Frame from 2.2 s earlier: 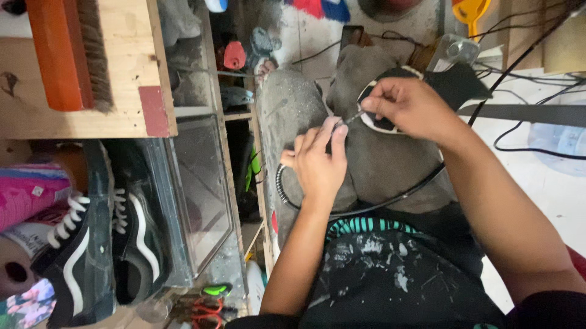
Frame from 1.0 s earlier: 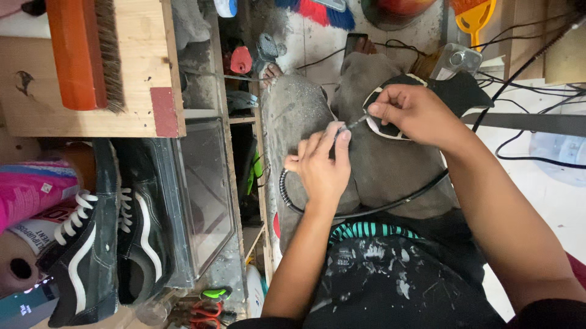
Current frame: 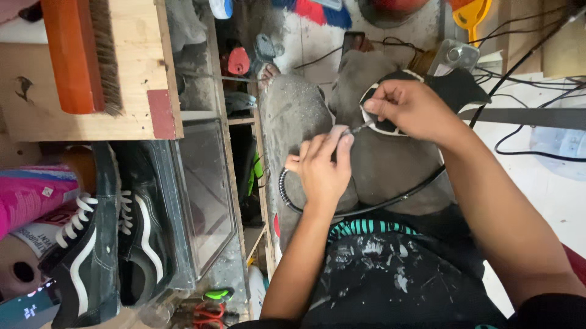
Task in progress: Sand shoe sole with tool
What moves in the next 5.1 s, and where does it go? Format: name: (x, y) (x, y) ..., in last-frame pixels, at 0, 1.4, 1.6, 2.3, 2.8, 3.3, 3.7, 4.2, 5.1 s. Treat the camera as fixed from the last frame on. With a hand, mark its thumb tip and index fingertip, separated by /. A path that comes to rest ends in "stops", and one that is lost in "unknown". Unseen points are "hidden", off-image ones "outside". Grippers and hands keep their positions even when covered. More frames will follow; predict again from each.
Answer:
rotary sanding tool with flexible shaft: (342, 136) (304, 101) (392, 125) (250, 75) (213, 86) (240, 91) (226, 93) (327, 156) (349, 156)
gray Nike sneaker with peeling white sole: (430, 97) (444, 126) (468, 159) (350, 132) (338, 121) (328, 119) (346, 94) (365, 76) (357, 81)
left hand: (349, 136)/(344, 127) (375, 112)/(341, 115) (437, 143)/(405, 130) (278, 71)/(261, 73) (224, 71)/(223, 78) (265, 82)/(260, 85) (224, 100)/(245, 114) (335, 166)/(331, 152) (362, 157)/(359, 152)
right hand: (368, 104)/(373, 110) (557, 125)/(559, 111) (497, 212)/(494, 96) (357, 161)/(344, 89) (310, 109)/(298, 54) (303, 119)/(297, 95) (339, 84)/(335, 12) (357, 60)/outside (349, 67)/(325, 12)

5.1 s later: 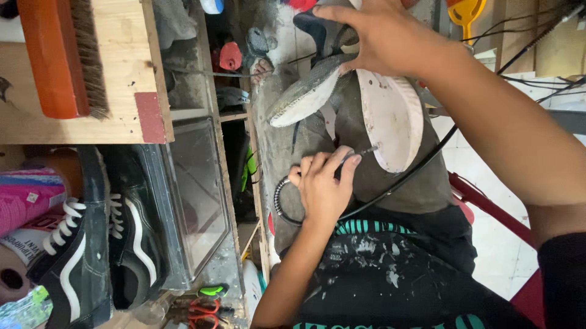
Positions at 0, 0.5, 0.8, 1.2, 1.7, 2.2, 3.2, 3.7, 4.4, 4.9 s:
rotary sanding tool with flexible shaft: (344, 159) (345, 159) (344, 159) (345, 159) (345, 157) (344, 154) (346, 155) (343, 151) (342, 141) (342, 142)
left hand: (357, 160)/(354, 155) (357, 160)/(354, 156) (356, 159)/(353, 156) (359, 155)/(354, 151) (358, 157)/(355, 154) (357, 156)/(355, 153) (360, 151)/(355, 147) (358, 145)/(354, 142) (356, 136)/(350, 134) (356, 136)/(349, 133)
right hand: (345, 68)/(320, 11) (345, 67)/(317, 12) (343, 72)/(313, 17) (343, 74)/(303, 24) stops

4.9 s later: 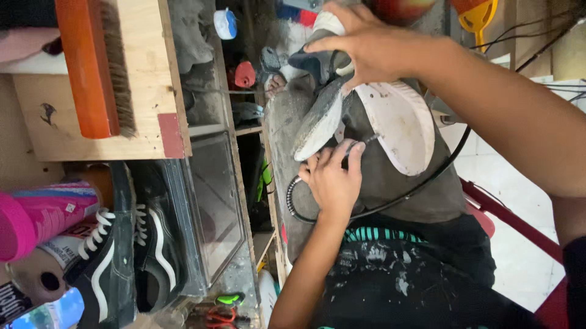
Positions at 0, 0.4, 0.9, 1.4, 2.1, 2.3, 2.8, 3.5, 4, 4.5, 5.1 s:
rotary sanding tool with flexible shaft: (348, 154) (347, 156) (354, 159) (352, 160) (361, 172) (348, 150) (349, 152) (348, 150) (347, 147) (347, 142) (347, 142)
left hand: (361, 148)/(355, 146) (360, 148)/(354, 145) (365, 150)/(362, 145) (365, 150)/(360, 147) (373, 161)/(368, 157) (362, 145)/(355, 141) (361, 143)/(352, 140) (361, 140)/(354, 137) (361, 141)/(353, 138) (360, 137)/(351, 134) (358, 135)/(349, 132)
right hand: (349, 91)/(308, 49) (351, 92)/(308, 52) (350, 93)/(310, 48) (352, 89)/(313, 46) (351, 86)/(313, 42) (347, 89)/(312, 43) (351, 86)/(311, 43) (352, 88)/(313, 44) (351, 90)/(312, 45) (350, 88)/(312, 43) (349, 86)/(315, 37)

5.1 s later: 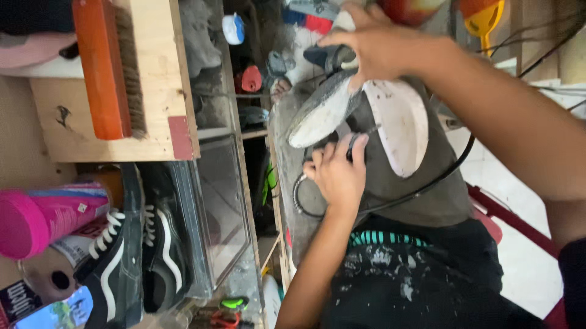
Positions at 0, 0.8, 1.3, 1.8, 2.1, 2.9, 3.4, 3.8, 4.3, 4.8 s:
rotary sanding tool with flexible shaft: (352, 146) (352, 135) (352, 137) (352, 137) (352, 134) (350, 129) (348, 128) (351, 139) (349, 122) (345, 117)
left hand: (363, 138)/(353, 136) (363, 135)/(352, 130) (362, 136)/(352, 131) (362, 133)/(351, 129) (361, 130)/(350, 126) (360, 126)/(349, 122) (360, 124)/(349, 121) (361, 135)/(351, 132) (359, 118)/(348, 116) (357, 113)/(346, 112)
right hand: (354, 91)/(320, 43) (354, 90)/(324, 37) (353, 92)/(323, 37) (354, 89)/(325, 34) (355, 84)/(330, 27) (360, 82)/(334, 23) (359, 86)/(334, 28) (360, 85)/(335, 26) (356, 85)/(335, 23) (363, 73)/(352, 15)

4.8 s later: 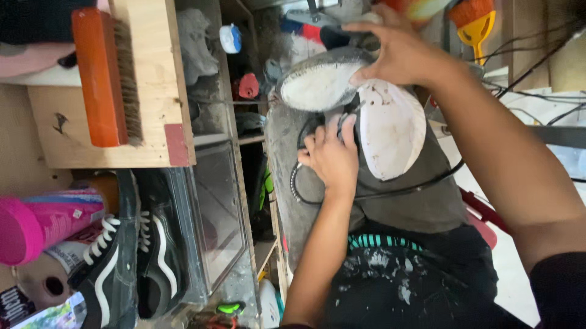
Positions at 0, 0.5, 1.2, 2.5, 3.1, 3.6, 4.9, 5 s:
rotary sanding tool with flexible shaft: (341, 125) (341, 129) (341, 128) (339, 116) (334, 116) (339, 115) (337, 116) (336, 112)
left hand: (353, 122)/(342, 120) (352, 122)/(340, 120) (351, 123)/(339, 121) (350, 110)/(337, 110) (346, 108)/(333, 110) (350, 113)/(338, 110) (348, 109)/(335, 107) (348, 108)/(336, 105)
right hand: (358, 82)/(347, 27) (356, 84)/(344, 30) (358, 85)/(345, 27) (360, 82)/(359, 22) (359, 78)/(360, 21) stops

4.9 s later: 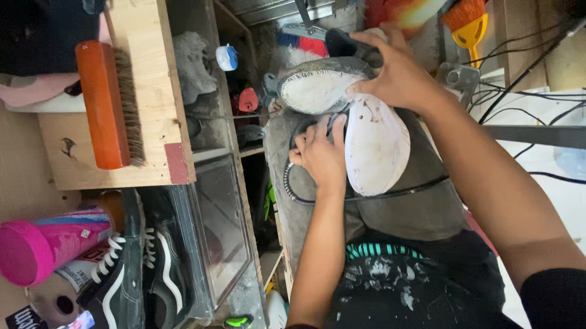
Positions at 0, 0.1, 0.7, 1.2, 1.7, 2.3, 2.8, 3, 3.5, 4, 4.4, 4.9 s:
rotary sanding tool with flexible shaft: (331, 125) (331, 121) (330, 129) (308, 146) (268, 229) (288, 229) (267, 235) (262, 192) (260, 160) (303, 145) (222, 198) (310, 157)
gray Nike sneaker with peeling white sole: (354, 101) (353, 98) (356, 98) (402, 109) (348, 126) (388, 149) (397, 131) (403, 125) (391, 153) (391, 182) (378, 141) (368, 96)
left hand: (342, 118)/(330, 116) (342, 117)/(330, 114) (341, 125)/(331, 122) (331, 156)/(318, 149) (305, 199)/(281, 215) (332, 209)/(301, 220) (301, 224)/(283, 228) (339, 204)/(291, 169) (304, 142)/(283, 162) (345, 145)/(321, 158) (219, 190)/(228, 186) (312, 163)/(305, 148)
right hand: (353, 91)/(351, 34) (353, 91)/(352, 33) (356, 90)/(358, 29) (394, 82)/(412, 26) (449, 162)/(435, 109) (383, 167)/(385, 129) (401, 156)/(402, 126) (384, 173)/(386, 147) (493, 140)/(485, 110) (365, 163)/(371, 166) (373, 132)/(371, 136) (355, 55)/(383, 83)

